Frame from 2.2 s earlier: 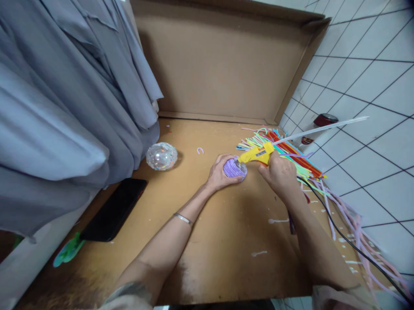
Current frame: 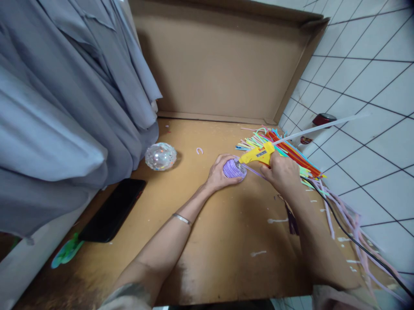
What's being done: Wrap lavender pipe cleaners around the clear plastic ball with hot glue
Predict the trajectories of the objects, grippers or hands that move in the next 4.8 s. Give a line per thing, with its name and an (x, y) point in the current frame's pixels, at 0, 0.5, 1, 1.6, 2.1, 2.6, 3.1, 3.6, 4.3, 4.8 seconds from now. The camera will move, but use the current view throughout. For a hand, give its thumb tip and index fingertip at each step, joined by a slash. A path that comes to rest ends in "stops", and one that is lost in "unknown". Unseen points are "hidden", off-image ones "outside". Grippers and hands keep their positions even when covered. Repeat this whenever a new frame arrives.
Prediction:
yellow hot glue gun: (260, 154) (260, 154) (271, 149) (266, 175) (269, 174) (274, 174) stops
left hand: (240, 179)/(236, 159) (241, 180)/(236, 159) (240, 179)/(235, 159) (240, 178)/(234, 159) (238, 178)/(234, 159) (239, 181)/(236, 160) (238, 181)/(236, 160) (239, 181)/(237, 160) (233, 165)/(236, 161) (234, 165)/(235, 161)
right hand: (264, 164)/(269, 160) (263, 164)/(268, 160) (266, 158)/(269, 158) (254, 161)/(258, 165) (246, 168)/(237, 167) (243, 168)/(236, 168) (243, 168)/(234, 169) (242, 168)/(234, 168) (240, 168)/(232, 171) (240, 171)/(232, 173)

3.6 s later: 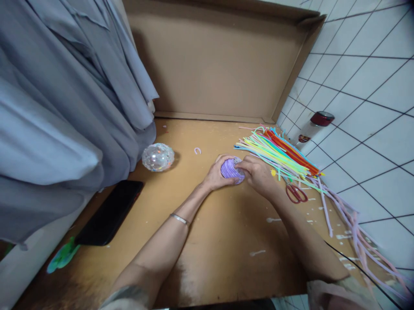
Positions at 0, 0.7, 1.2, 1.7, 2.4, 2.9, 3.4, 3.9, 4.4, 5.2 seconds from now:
left hand: (237, 181)/(235, 160) (232, 165)/(234, 161) (232, 165)/(234, 161) (233, 166)/(234, 161) (233, 165)/(234, 162) (233, 166)/(234, 161) (233, 166)/(234, 161) (233, 165)/(234, 162) (230, 163)/(235, 162) (232, 169)/(234, 161)

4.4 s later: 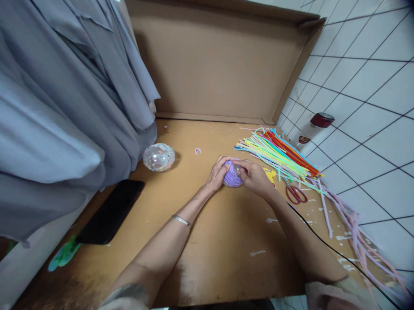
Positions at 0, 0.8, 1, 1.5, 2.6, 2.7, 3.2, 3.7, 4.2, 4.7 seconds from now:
left hand: (230, 164)/(236, 162) (232, 169)/(234, 162) (230, 168)/(235, 162) (234, 170)/(235, 162) (235, 169)/(231, 158) (234, 169)/(231, 158) (233, 169)/(230, 158) (232, 168)/(230, 161) (233, 166)/(232, 165) (243, 184)/(233, 163)
right hand: (239, 172)/(230, 164) (238, 173)/(230, 164) (239, 172)/(230, 163) (238, 172)/(230, 163) (238, 167)/(230, 164) (238, 169)/(230, 165) (241, 168)/(229, 161) (240, 169)/(234, 167) (239, 171)/(236, 170) (240, 170)/(238, 170)

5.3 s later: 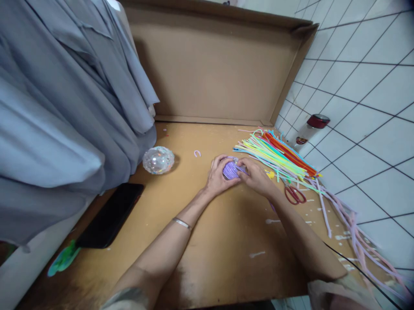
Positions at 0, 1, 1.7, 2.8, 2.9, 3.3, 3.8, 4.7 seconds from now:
left hand: (240, 180)/(232, 161) (237, 179)/(230, 159) (236, 181)/(232, 161) (237, 180)/(232, 161) (236, 179)/(231, 160) (225, 166)/(223, 155) (228, 176)/(226, 160) (229, 168)/(229, 159)
right hand: (239, 172)/(236, 168) (230, 171)/(230, 165) (234, 169)/(235, 169) (234, 172)/(233, 170) (233, 171)/(233, 167) (239, 163)/(240, 154) unknown

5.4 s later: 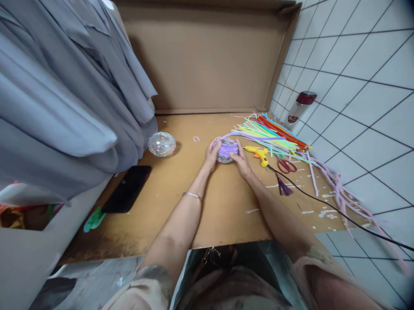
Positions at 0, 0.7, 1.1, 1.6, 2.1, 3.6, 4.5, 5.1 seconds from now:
yellow hot glue gun: (259, 153) (259, 153) (259, 153) (259, 153) (259, 153) (259, 153) (255, 150) (261, 140)
left hand: (221, 140)/(222, 139) (219, 140)/(221, 138) (219, 139)/(221, 138) (223, 142)/(222, 139) (232, 156)/(224, 138) (239, 160)/(235, 143) (234, 154)/(227, 140) (227, 146)/(218, 137)

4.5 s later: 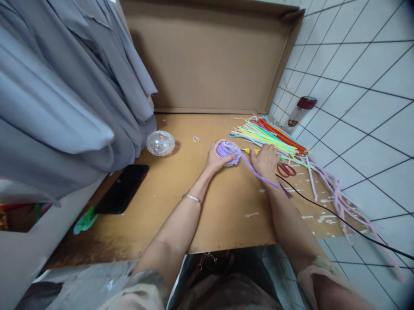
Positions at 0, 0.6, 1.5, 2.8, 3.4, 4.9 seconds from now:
yellow hot glue gun: (255, 152) (261, 143) (244, 127) (241, 128) stops
left hand: (234, 156)/(227, 142) (228, 148)/(218, 138) (230, 153)/(225, 140) stops
right hand: (251, 149)/(259, 146) (259, 148)/(267, 148) (247, 136)/(251, 130) (247, 136)/(248, 131) stops

